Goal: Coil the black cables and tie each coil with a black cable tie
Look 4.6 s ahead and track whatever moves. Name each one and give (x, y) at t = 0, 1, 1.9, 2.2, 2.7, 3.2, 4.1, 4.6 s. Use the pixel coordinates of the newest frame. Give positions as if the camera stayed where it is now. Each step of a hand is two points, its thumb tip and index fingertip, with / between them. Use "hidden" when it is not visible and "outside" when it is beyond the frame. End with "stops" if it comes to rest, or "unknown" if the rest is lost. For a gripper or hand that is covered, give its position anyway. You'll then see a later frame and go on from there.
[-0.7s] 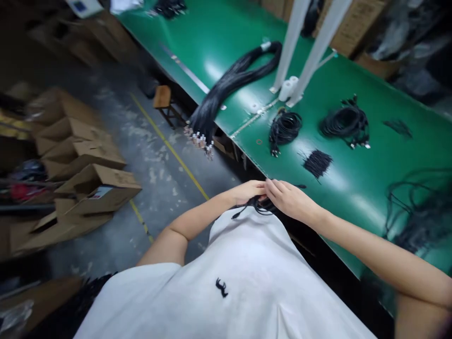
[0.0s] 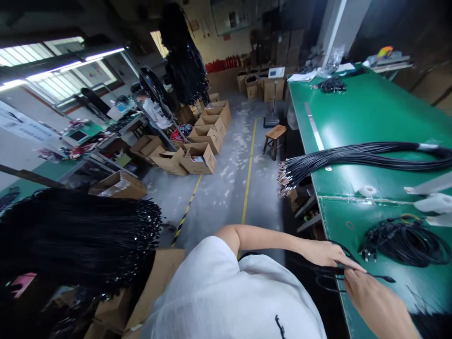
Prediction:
black cable: (340, 268) (347, 300) (339, 297) (426, 280) hidden hidden hidden hidden
left hand: (337, 265)/(362, 277) outside (353, 303)/(346, 305) (421, 260)/(436, 272) unknown
right hand: (353, 277)/(351, 286) (366, 297)/(359, 298) (341, 301)/(331, 300) outside (297, 331)/(291, 330) outside unknown

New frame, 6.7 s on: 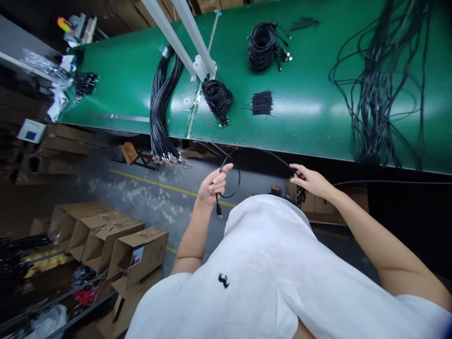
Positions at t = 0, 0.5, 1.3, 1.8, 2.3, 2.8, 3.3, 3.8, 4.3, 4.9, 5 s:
black cable: (228, 171) (245, 190) (233, 181) (246, 184) (225, 174) (256, 185) (249, 182) (225, 169) (245, 172) (256, 191) (243, 184)
left hand: (220, 171)/(228, 164) (241, 181)/(252, 180) (233, 168)/(241, 165) (248, 178)/(253, 184) (225, 166)/(230, 160) (252, 175)/(261, 178) (246, 177)/(251, 176) (212, 165)/(214, 155) (251, 179)/(256, 181) (250, 183)/(256, 190) (228, 172)/(241, 170)
right hand: (289, 178)/(287, 166) (258, 170)/(254, 169) (264, 197)/(266, 197) (256, 168)/(257, 173) (281, 192)/(280, 194) (295, 154)/(295, 160) (310, 153)/(307, 161) (310, 170)/(316, 177) (261, 184)/(265, 188) (267, 173)/(267, 177) (287, 160)/(284, 165)

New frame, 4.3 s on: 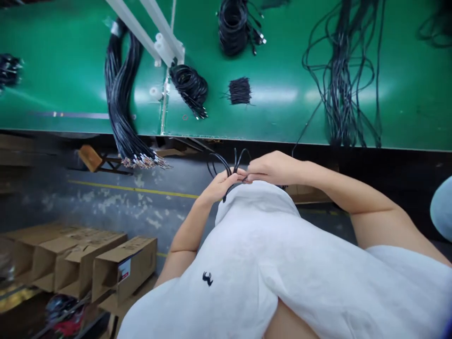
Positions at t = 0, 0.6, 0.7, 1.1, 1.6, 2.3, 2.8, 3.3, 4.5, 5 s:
black cable: (232, 166) (245, 184) (231, 179) (206, 170) (228, 181) (234, 180) (217, 179) (206, 182) (241, 193) (223, 171)
left hand: (239, 173)/(244, 173) (238, 177)/(245, 183) (214, 168)/(227, 164) (216, 167)/(217, 155) (224, 176)/(238, 172) (244, 187)/(248, 191) (189, 171)/(194, 156) (179, 171)/(177, 158) (250, 204)/(248, 213) (215, 169)/(219, 176)
right hand: (249, 177)/(254, 180) (255, 164)/(255, 168) (272, 149)/(269, 154) (265, 193)/(262, 195) (284, 150)/(286, 157) (261, 176)/(260, 180) (286, 159)/(285, 163) (295, 155)/(294, 152) (233, 185)/(227, 186) (230, 160)/(234, 169)

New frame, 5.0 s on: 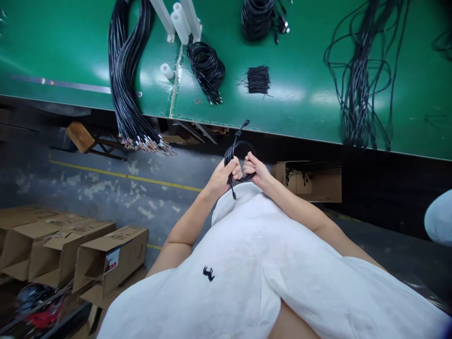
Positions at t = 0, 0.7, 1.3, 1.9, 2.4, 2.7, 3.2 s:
black cable: (239, 160) (241, 155) (255, 140) (239, 130) (260, 117) (245, 122) (235, 132)
left hand: (236, 156)/(237, 165) (235, 159)/(234, 172) (254, 144)/(252, 152) (241, 136)/(243, 142) (252, 121)/(254, 130) (235, 127)/(236, 122) (237, 142)/(240, 136)
right hand: (245, 150)/(247, 161) (244, 152)/(242, 143) (259, 127)/(254, 128) (276, 96)/(278, 98) (245, 118)/(247, 125) (239, 129)/(240, 134) (237, 142)/(238, 146)

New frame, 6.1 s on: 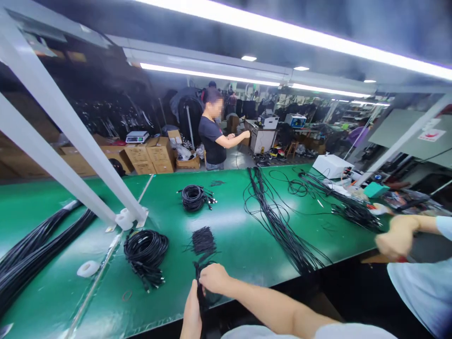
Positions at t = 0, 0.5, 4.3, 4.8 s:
black cable: (202, 281) (199, 264) (148, 245) (148, 245)
left hand: (208, 275)/(213, 287) (189, 264)/(194, 265) outside outside
right hand: (204, 286)/(207, 290) (225, 280)/(231, 284) outside outside

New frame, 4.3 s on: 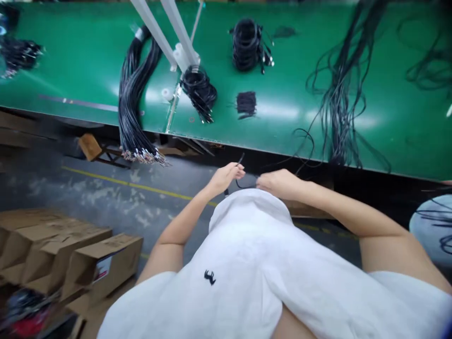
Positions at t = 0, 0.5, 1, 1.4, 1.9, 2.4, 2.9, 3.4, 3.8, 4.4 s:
black cable: (239, 179) (240, 183) (243, 178) (236, 176) (239, 180) (225, 174) (246, 173) (254, 179) (181, 159) (255, 189)
left hand: (237, 166)/(239, 170) (243, 173)/(249, 177) (244, 172)/(249, 175) (224, 166)/(231, 166) (245, 180)/(248, 183) (215, 160)/(222, 164) (254, 184)/(254, 191) (251, 168)/(253, 177) (130, 150)/(139, 144) (247, 189)/(250, 196)
right hand: (258, 186)/(264, 186) (247, 168)/(248, 172) (257, 163)/(254, 165) (273, 156)/(267, 158) (251, 185)/(252, 186) (276, 159)/(271, 164) (259, 184)/(260, 186) (291, 149)/(289, 155) (308, 170)/(303, 180) (255, 168)/(253, 173)

